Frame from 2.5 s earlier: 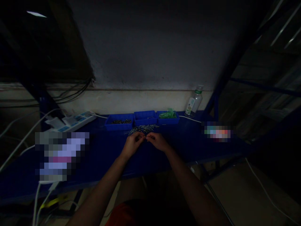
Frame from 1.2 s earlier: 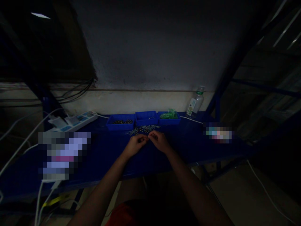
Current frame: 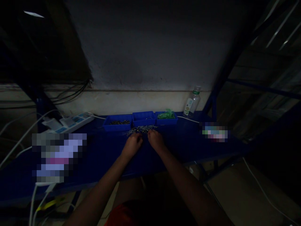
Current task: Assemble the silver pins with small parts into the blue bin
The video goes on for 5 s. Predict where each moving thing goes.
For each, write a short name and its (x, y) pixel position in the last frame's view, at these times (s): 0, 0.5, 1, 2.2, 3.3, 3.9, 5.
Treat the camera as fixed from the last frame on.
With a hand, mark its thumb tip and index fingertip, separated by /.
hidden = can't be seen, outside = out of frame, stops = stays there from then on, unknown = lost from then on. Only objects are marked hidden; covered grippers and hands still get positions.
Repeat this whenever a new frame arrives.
right hand: (149, 133)/(149, 134) (147, 134)/(148, 134) (145, 136)/(146, 135) (145, 136)/(144, 136) (145, 139)/(143, 139) (145, 135)/(144, 135) (146, 136)/(144, 136)

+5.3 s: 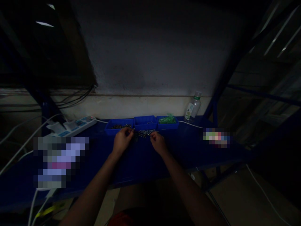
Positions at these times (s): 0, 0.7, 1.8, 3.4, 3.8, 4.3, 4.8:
left hand: (134, 131)/(133, 131) (142, 143)/(142, 143) (144, 144)/(145, 143) (125, 127)/(125, 125) (138, 141)/(137, 141) (142, 139)/(141, 140) (142, 143)/(143, 143)
right hand: (151, 137)/(150, 136) (147, 136)/(148, 137) (147, 144)/(146, 144) (149, 143)/(147, 141) (149, 143)/(147, 142) (149, 142)/(147, 142) (146, 143)/(146, 134)

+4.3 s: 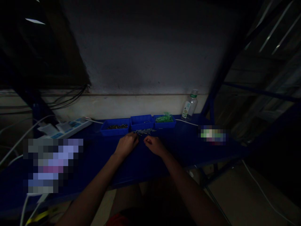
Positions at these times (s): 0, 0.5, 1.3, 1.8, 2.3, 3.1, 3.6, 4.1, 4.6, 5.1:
left hand: (138, 139)/(137, 140) (139, 143)/(139, 143) (137, 141)/(138, 142) (137, 141)/(138, 142) (135, 141)/(135, 141) (139, 141)/(141, 142) (141, 141)/(142, 142) (140, 142)/(142, 141) (140, 141)/(142, 141) (122, 125)/(119, 126)
right hand: (146, 142)/(144, 142) (143, 143)/(143, 134) (143, 139)/(144, 138) (140, 141)/(139, 136) (141, 140)/(140, 138) (142, 141)/(141, 139) (141, 141)/(141, 139) (141, 143)/(141, 141) (146, 133)/(143, 136) (155, 135)/(154, 132)

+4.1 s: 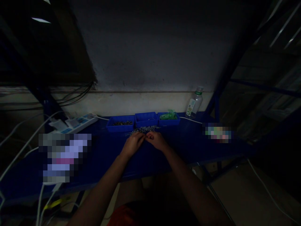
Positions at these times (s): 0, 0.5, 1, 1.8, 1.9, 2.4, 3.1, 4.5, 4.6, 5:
left hand: (145, 138)/(146, 137) (145, 137)/(147, 137) (127, 121)/(124, 122) (144, 141)/(146, 138) stops
right hand: (146, 139)/(146, 137) (151, 130)/(148, 133) (159, 131)/(158, 129) (158, 132)/(157, 132) (154, 134)/(154, 133) (147, 139)/(147, 137) stops

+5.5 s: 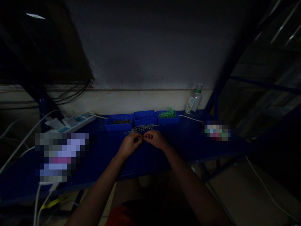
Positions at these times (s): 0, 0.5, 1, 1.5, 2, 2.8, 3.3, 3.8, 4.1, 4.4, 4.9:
left hand: (142, 139)/(144, 139) (124, 121)/(124, 120) (134, 135)/(135, 134) (141, 134)/(141, 134) (143, 139)/(142, 139) (145, 138)/(146, 136) (144, 138)/(145, 137) (127, 122)/(127, 120) (133, 135)/(134, 132) (135, 136)/(136, 135) (143, 136)/(144, 134)

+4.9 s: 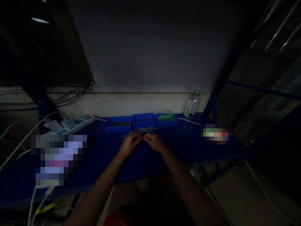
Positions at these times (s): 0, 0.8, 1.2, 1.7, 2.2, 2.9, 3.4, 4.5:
left hand: (142, 139)/(142, 137) (144, 141)/(144, 139) (142, 139)/(144, 137) (143, 140)/(143, 137) (125, 124)/(123, 120) (137, 133)/(137, 133) (145, 135)/(145, 133) (144, 136)/(146, 135)

